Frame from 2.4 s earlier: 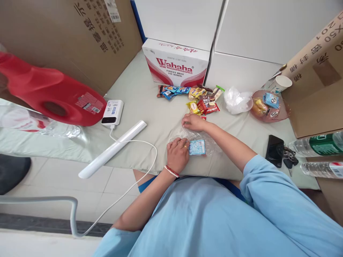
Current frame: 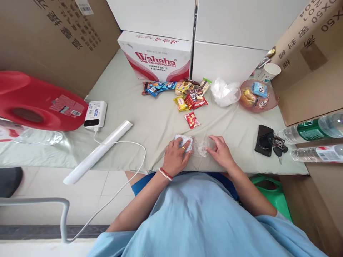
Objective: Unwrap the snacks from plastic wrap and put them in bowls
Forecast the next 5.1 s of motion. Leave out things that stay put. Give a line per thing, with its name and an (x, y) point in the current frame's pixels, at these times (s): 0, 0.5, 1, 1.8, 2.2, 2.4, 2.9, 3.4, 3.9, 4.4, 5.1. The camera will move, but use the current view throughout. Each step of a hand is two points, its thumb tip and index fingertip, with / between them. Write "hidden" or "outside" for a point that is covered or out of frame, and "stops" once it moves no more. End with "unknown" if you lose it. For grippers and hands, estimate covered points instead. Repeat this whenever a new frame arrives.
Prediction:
blue and brown snack packet: (185, 143) (186, 143) (184, 144) (183, 142) (189, 141) (195, 139) (231, 122) (247, 95) hidden hidden (242, 96)
clear plastic wrap: (195, 146) (196, 148) (191, 145) (184, 143) (190, 141) (194, 139) (230, 122) (247, 95) hidden hidden (242, 96)
left hand: (190, 152)/(190, 141) (193, 155)/(193, 144) (192, 157)/(194, 147) (183, 145)/(182, 140) (195, 169)/(200, 170) (185, 149)/(184, 143) (184, 151)/(182, 144) (173, 158)/(176, 152) (172, 158)/(176, 152) (172, 158)/(176, 153) (175, 155)/(175, 148)
right hand: (206, 147)/(207, 138) (206, 144)/(208, 140) (197, 142)/(199, 144) (187, 144)/(187, 143) (195, 144)/(196, 139) (201, 141)/(202, 136) (239, 123)/(236, 117) (251, 96)/(250, 96) (239, 86)/(235, 85) (230, 76)/(228, 75) (204, 121)/(207, 121)

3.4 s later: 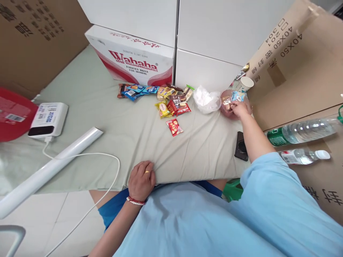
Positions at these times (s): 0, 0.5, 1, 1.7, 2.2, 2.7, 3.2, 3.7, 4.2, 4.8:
clear plastic wrap: hidden hidden hidden (181, 136) (155, 167) (150, 172) (162, 169) (164, 164) (171, 165) (162, 167)
crumpled plastic wrap wad: hidden hidden hidden (175, 131) (183, 130) (203, 104) hidden hidden hidden hidden
left hand: (152, 169)/(156, 163) (152, 170)/(157, 163) (152, 170)/(157, 163) (153, 168)/(155, 159) (154, 169)/(150, 164) (146, 174)/(147, 168) (157, 170)/(160, 167) (165, 168)/(161, 164) (159, 163)/(159, 165) (156, 163)/(155, 167)
right hand: (231, 105)/(230, 105) (220, 95)/(216, 94) (212, 86)/(210, 85) (185, 131)/(189, 130) (186, 134)/(185, 124) (207, 103)/(204, 98) (164, 162)/(169, 165) (168, 165)/(170, 164) (183, 159)/(183, 157) (172, 169)/(170, 167)

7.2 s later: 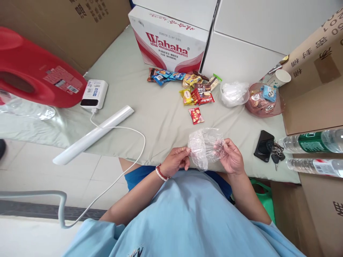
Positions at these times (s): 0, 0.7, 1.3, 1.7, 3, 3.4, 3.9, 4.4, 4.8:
clear plastic wrap: (205, 147) (210, 146) (205, 145) (205, 143) (198, 162) (195, 154) (201, 151) stops
left hand: (191, 148)/(189, 157) (199, 150)/(200, 150) (195, 158)/(194, 154) (189, 149)/(184, 150) (201, 145)/(198, 146) (182, 141)/(180, 144) (183, 142)/(183, 140) (186, 142)/(192, 143) (183, 142)/(180, 144)
right hand: (223, 145)/(223, 145) (223, 143)/(224, 143) (221, 142)/(222, 143) (225, 145)/(224, 144) (205, 154)/(206, 157) (208, 149)/(209, 151) (214, 150)/(213, 152) (212, 150)/(211, 155) (214, 146)/(213, 149)

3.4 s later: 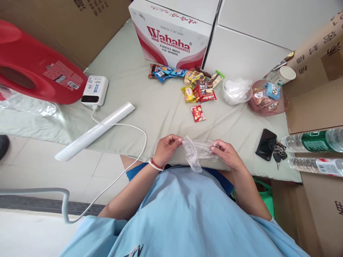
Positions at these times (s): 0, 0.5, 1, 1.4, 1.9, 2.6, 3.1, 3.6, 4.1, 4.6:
clear plastic wrap: (197, 152) (203, 149) (202, 151) (201, 149) (200, 136) (192, 140) (194, 138) (193, 138) (190, 138) (180, 140)
left hand: (184, 139)/(182, 142) (185, 139)/(185, 138) (188, 139)/(194, 141) (185, 140)/(181, 142) (172, 128)/(169, 132) (174, 140)/(175, 137) (180, 147)/(182, 148) (179, 143)/(179, 146) (176, 143)/(178, 144) (196, 159)/(199, 156)
right hand: (210, 148)/(211, 149) (216, 149)/(215, 150) (215, 148)/(213, 154) (216, 144)/(215, 147) (225, 137)/(226, 139) (217, 137)/(219, 137) (221, 140)/(223, 140) (219, 144)/(219, 141) (219, 149)/(217, 142) (212, 148)/(208, 141)

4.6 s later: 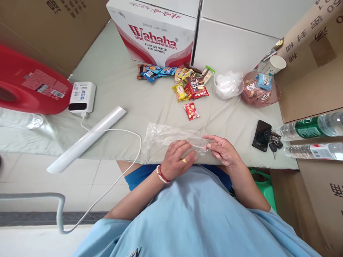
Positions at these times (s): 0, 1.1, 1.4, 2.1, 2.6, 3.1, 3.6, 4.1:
clear plastic wrap: (175, 139) (171, 138) (172, 140) (188, 132) (189, 135) (182, 137) (184, 140) (187, 142)
left hand: (192, 157)/(195, 154) (189, 144)/(190, 144) (192, 152)/(197, 152) (173, 130)/(175, 135) (168, 123)/(168, 131) (161, 130)/(159, 133) (155, 130)/(151, 133) (171, 135)/(172, 129)
right hand: (207, 145)/(203, 138) (204, 139)/(199, 149) (196, 149)/(194, 148) (209, 143)/(208, 145) (194, 142)/(194, 138) (196, 138)/(198, 140) (207, 133)/(211, 135) (203, 136)/(204, 129)

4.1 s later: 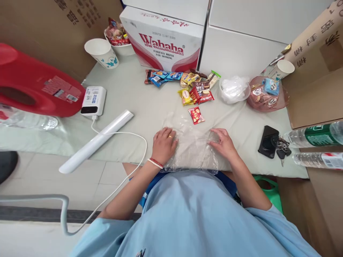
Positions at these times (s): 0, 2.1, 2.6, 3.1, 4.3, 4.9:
white paper cup with teal print: (102, 54) (94, 69) (89, 72) stops
white plastic bowl: (121, 44) (121, 44) (113, 36) (115, 54) (145, 72) (153, 45)
bunch of assorted snack packets: (117, 33) (117, 33) (111, 28) (111, 45) (140, 64) (173, 87)
left hand: (176, 139)/(177, 133) (106, 73)/(97, 73) (123, 52)/(122, 43) (125, 61)/(126, 59) (145, 85)/(147, 83) (154, 76)/(153, 70)

